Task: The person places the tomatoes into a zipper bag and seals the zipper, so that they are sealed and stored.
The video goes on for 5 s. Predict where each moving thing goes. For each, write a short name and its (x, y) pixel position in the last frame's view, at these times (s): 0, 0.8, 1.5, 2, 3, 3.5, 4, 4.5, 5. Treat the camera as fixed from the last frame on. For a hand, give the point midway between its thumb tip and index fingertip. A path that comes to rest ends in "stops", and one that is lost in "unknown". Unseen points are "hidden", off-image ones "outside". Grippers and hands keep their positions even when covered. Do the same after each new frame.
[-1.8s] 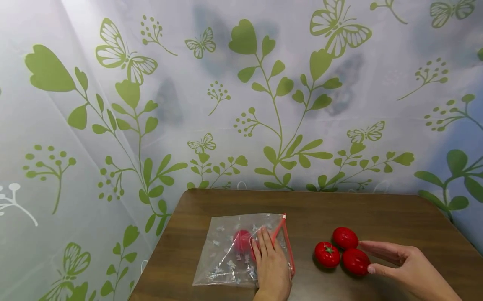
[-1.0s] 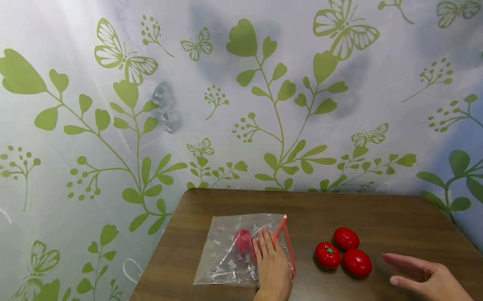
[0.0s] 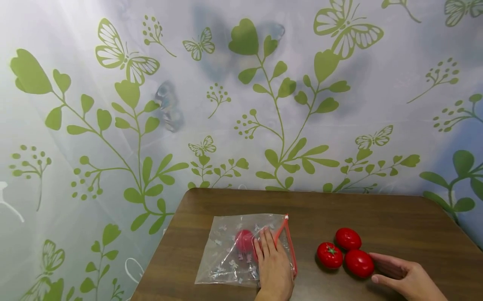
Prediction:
clear zipper bag with red seal: (245, 250) hidden hidden (239, 242) (235, 243) stops
red tomato: (359, 264) (358, 263) (364, 267) (362, 258) (301, 233) (284, 230) (277, 231) (272, 233) (264, 232)
right hand: (375, 265) (370, 261) (375, 265) (372, 257) (310, 234) (293, 230) (285, 231) (276, 232) (273, 231)

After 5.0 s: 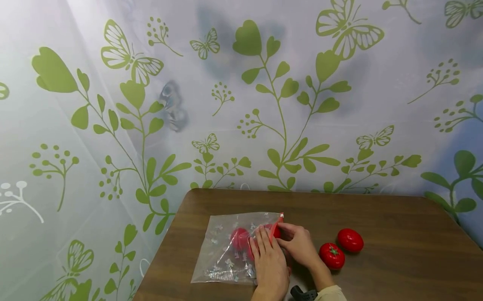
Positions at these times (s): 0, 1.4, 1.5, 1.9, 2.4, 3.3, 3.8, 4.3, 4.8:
red tomato: (269, 234) (255, 238) stops
left hand: (283, 251) (280, 253) (280, 253) (280, 255) (279, 256) (280, 257) (282, 259) stops
right hand: (279, 233) (285, 240) (290, 238) (320, 234) (369, 237) (384, 244) (370, 245) (362, 244) (362, 245)

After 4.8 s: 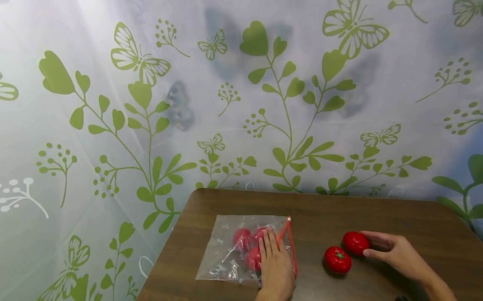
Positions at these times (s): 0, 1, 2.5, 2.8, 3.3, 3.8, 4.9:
red tomato: (355, 243) (359, 245) (308, 241) (299, 243) (294, 242) (288, 246) hidden
right hand: (368, 243) (371, 245) (318, 240) (308, 241) (302, 241) (295, 245) (283, 246)

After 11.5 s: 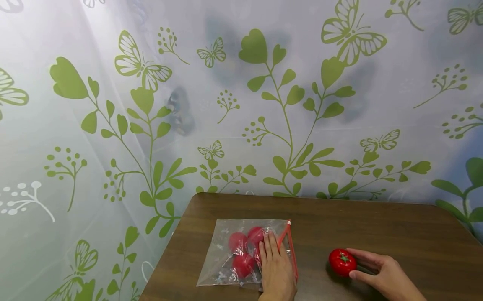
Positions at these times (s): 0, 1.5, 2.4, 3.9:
red tomato with green stem: (343, 263) (297, 247) (285, 243) (270, 242)
right hand: (354, 261) (305, 247) (289, 244) (282, 244)

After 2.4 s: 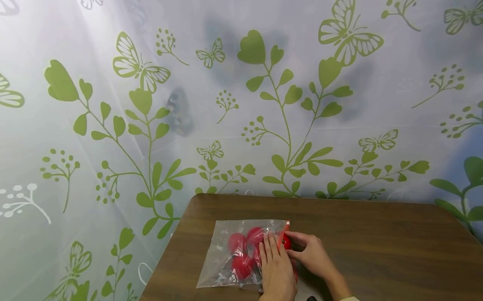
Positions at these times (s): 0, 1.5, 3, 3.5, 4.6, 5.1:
clear zipper bag with red seal: (246, 253) (246, 254) (249, 254) (250, 256) (256, 255) (256, 254)
red tomato with green stem: (283, 242) (269, 241) stops
left hand: (289, 255) (287, 255) (296, 258) (291, 235) (269, 214) (268, 220)
right hand: (287, 243) (281, 243) (306, 247) (322, 251) unknown

